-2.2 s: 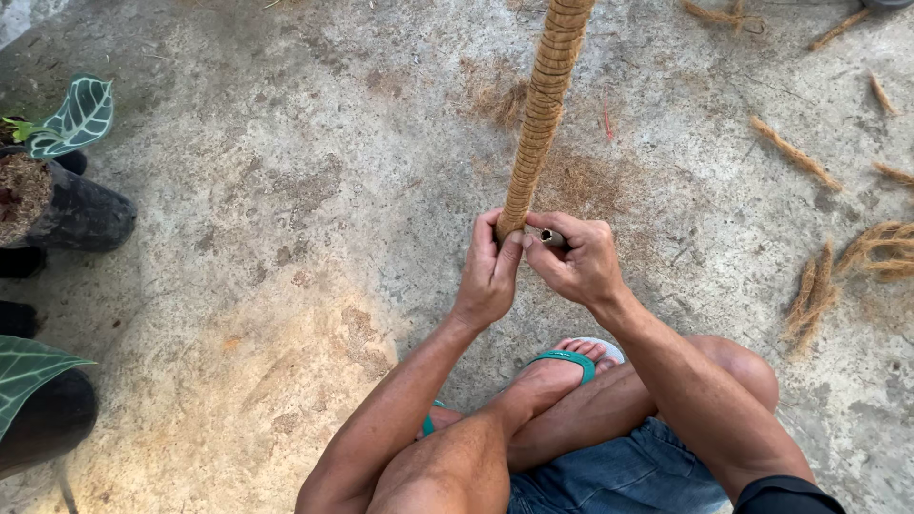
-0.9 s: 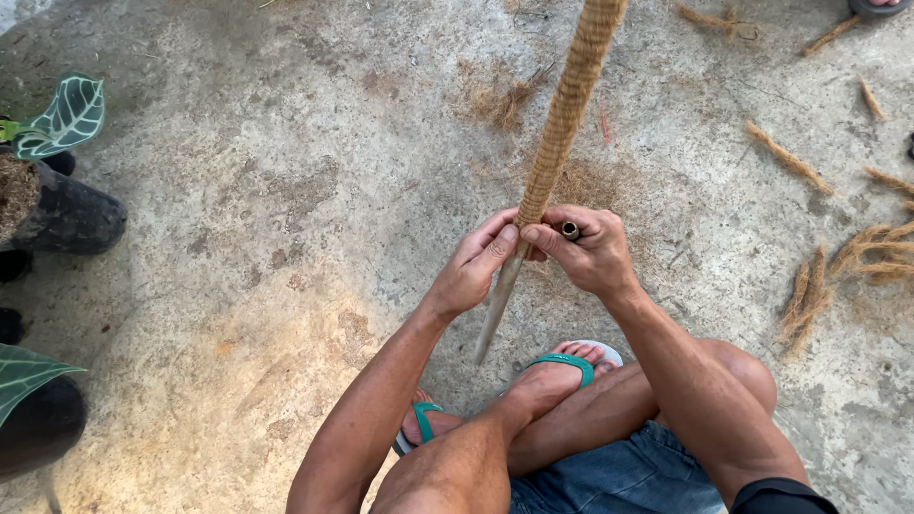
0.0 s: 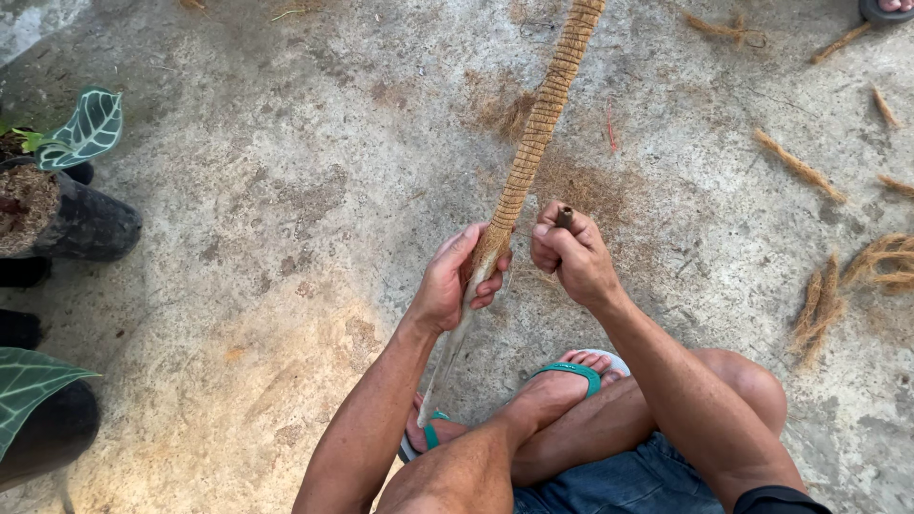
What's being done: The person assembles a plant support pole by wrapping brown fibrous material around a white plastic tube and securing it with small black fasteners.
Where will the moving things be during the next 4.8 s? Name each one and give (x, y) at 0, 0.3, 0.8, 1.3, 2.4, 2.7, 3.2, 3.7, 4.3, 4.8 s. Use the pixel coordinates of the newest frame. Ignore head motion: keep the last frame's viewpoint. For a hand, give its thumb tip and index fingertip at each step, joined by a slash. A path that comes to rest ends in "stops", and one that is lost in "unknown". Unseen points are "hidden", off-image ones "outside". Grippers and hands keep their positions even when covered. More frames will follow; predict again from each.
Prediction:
fiber-wrapped support pole: (521, 174) (513, 172) (519, 166) (518, 157) (488, 89) (499, 99) (487, 116) (502, 126) (537, 144) (545, 147)
small dark tube spool: (564, 218) (554, 222) (537, 230) (537, 226) (559, 210) (588, 182) (574, 191) (564, 222) (546, 247) (554, 242)
left hand: (471, 227)/(502, 233) (486, 236)/(499, 243) (495, 236)/(502, 222) (494, 235)/(490, 218) (504, 228)/(499, 208) (522, 231)/(529, 215) (505, 231)/(517, 215) (484, 227)/(509, 216) (514, 252)/(505, 235) (514, 249)/(512, 239)
right hand: (542, 226)/(550, 236) (530, 228)/(550, 247) (513, 238)/(529, 255) (514, 233)/(530, 250) (540, 218)/(538, 234) (571, 197)/(579, 204) (563, 211)/(566, 199) (561, 208)/(556, 200) (544, 234)/(548, 222) (554, 226)/(558, 205)

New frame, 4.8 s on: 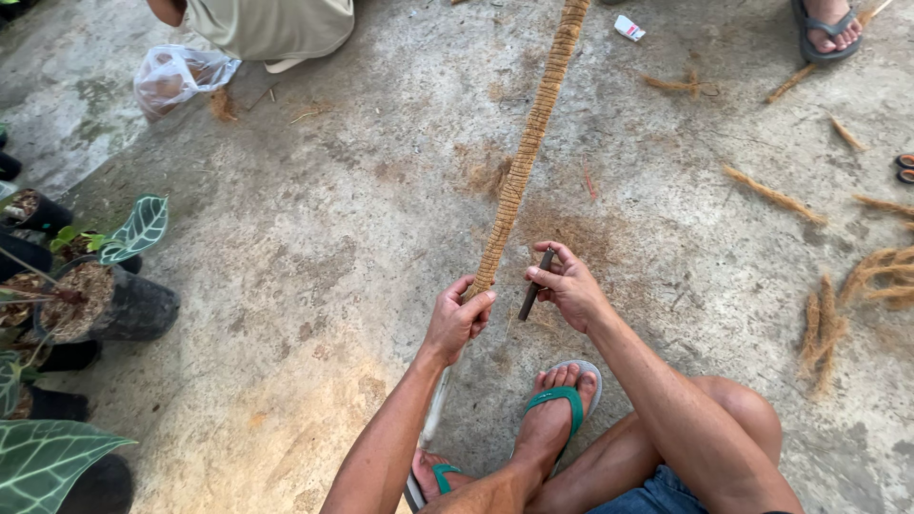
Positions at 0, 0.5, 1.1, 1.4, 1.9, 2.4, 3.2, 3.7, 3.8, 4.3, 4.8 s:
fiber-wrapped support pole: (510, 200) (515, 197) (507, 207) (514, 218) (524, 234) (526, 240) (537, 247) (564, 244) (567, 243) (569, 239) (572, 237)
small dark tube spool: (536, 284) (544, 292) (542, 308) (547, 321) (556, 323) stops
strand of brown coconut fiber: (810, 328) (810, 328) (810, 328) (810, 328) (810, 328) (810, 328) (810, 328) (810, 328) (810, 328) (816, 313) (821, 298)
left hand: (493, 295)/(492, 285) (493, 293)/(492, 287) (487, 292)/(486, 287) (490, 298)/(489, 294) (496, 307)/(493, 303) (498, 310)/(498, 302) (504, 316)/(502, 309) (514, 321)/(511, 316) stops
right hand: (532, 270)/(536, 249) (535, 266)/(542, 264) (537, 286)/(534, 281) (536, 306)/(537, 280) (537, 310)/(545, 300) (543, 308)/(554, 299) (541, 331)/(556, 320) (542, 325)/(547, 305) (549, 315)/(557, 288) (806, 274)/(792, 276) (809, 304)/(821, 299)

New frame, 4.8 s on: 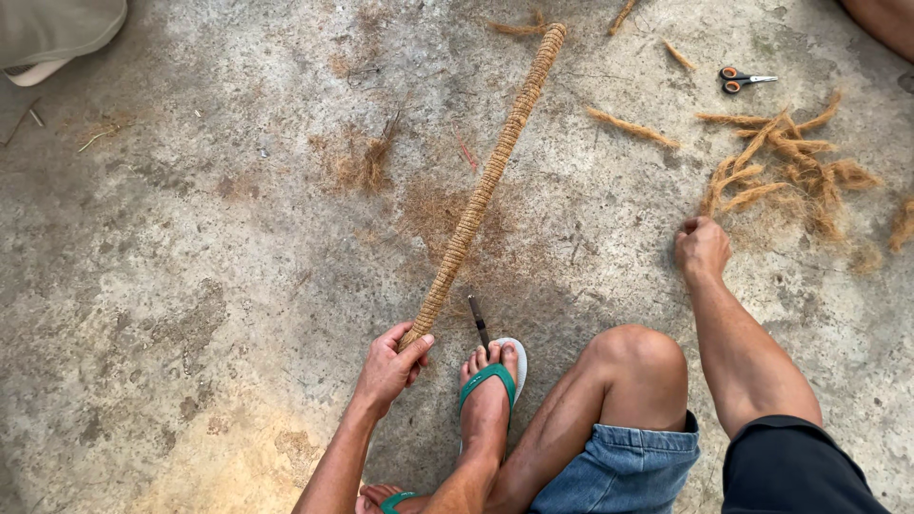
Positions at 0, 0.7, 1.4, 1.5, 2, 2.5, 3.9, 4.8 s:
fiber-wrapped support pole: (464, 233) (463, 234) (462, 242) (461, 242) (456, 247) (457, 250) (463, 248) (472, 244)
strand of brown coconut fiber: (688, 228) (625, 201) (468, 378) (456, 401) (409, 395) (416, 397) (406, 384) (410, 386)
left hand: (431, 338)/(431, 328) (427, 338)/(427, 330) (396, 317)/(426, 338) (395, 317)/(428, 336) (402, 332)/(426, 343) (406, 330)/(425, 350) (408, 337)/(433, 337) (414, 343)/(426, 326)
right hand: (679, 233)/(687, 226) (631, 190)/(627, 170) (463, 341)/(461, 330) (450, 368)/(445, 359) (417, 380)/(422, 357) (428, 393)/(431, 352) (423, 364)/(425, 350) (422, 361)/(426, 344)

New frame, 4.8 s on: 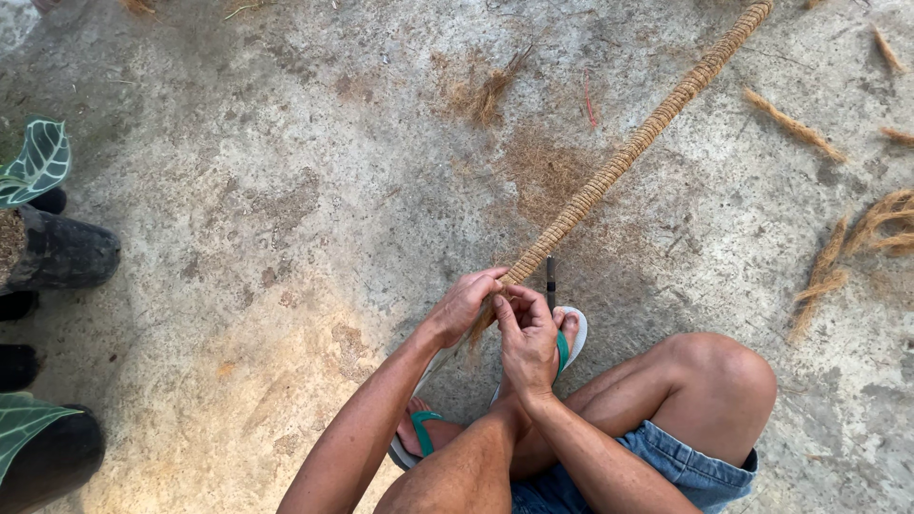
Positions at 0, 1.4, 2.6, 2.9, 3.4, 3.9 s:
fiber-wrapped support pole: (584, 200) (591, 208) (610, 221) (600, 230) (606, 238) (620, 235)
strand of brown coconut fiber: (483, 320) (479, 318) (490, 299) (494, 290) (499, 285) (503, 281)
left hand: (495, 282)/(507, 270) (495, 300)/(511, 269) (501, 300)/(526, 263) (500, 305)/(501, 241) (484, 308)/(475, 304) (493, 302)/(486, 295)
right hand: (498, 302)/(505, 287) (510, 294)/(525, 284) (512, 291)/(526, 265) (521, 286)/(534, 263) (524, 282)/(540, 260) (526, 280)/(544, 258)

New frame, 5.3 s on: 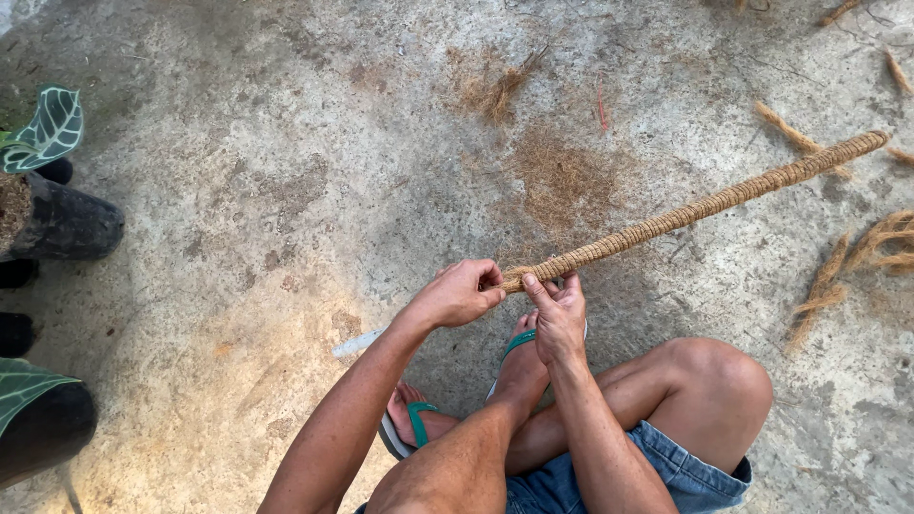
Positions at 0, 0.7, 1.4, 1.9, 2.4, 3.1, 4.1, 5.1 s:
fiber-wrapped support pole: (628, 238) (626, 237) (623, 238) (623, 237) (621, 240) (624, 239) (640, 243) (633, 257)
left hand: (502, 297)/(493, 290) (503, 291)/(495, 287) (499, 290)/(497, 286) (492, 279)/(499, 277) (495, 290)/(495, 284) (494, 286)/(497, 280) (512, 303)/(509, 259) (463, 296)/(472, 285)

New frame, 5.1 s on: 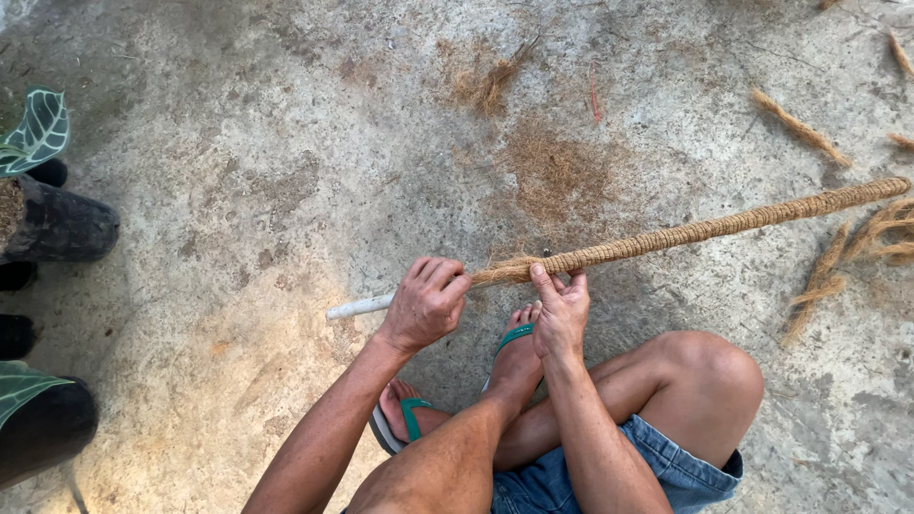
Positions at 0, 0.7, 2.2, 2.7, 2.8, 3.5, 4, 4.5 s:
fiber-wrapped support pole: (631, 247) (643, 243) (657, 220) (647, 212) (636, 213) (626, 199) (612, 191) (606, 178)
small dark tube spool: (547, 254) (547, 254) (547, 254) (547, 254) (547, 254) (547, 254) (547, 254) (565, 273)
left hand: (460, 290)/(469, 279) (523, 306)/(542, 231) (526, 282)/(516, 279) (531, 290)/(517, 276) (533, 308)/(531, 252) (534, 281)/(521, 271) (523, 282)/(514, 275) (523, 273)/(520, 266)
right hand: (539, 268)/(561, 253) (540, 271)/(562, 252) (525, 274)/(550, 251) (529, 272)/(550, 251) (531, 271)/(551, 252) (526, 268)/(546, 247) (582, 277)/(581, 263) (550, 272)/(567, 264)

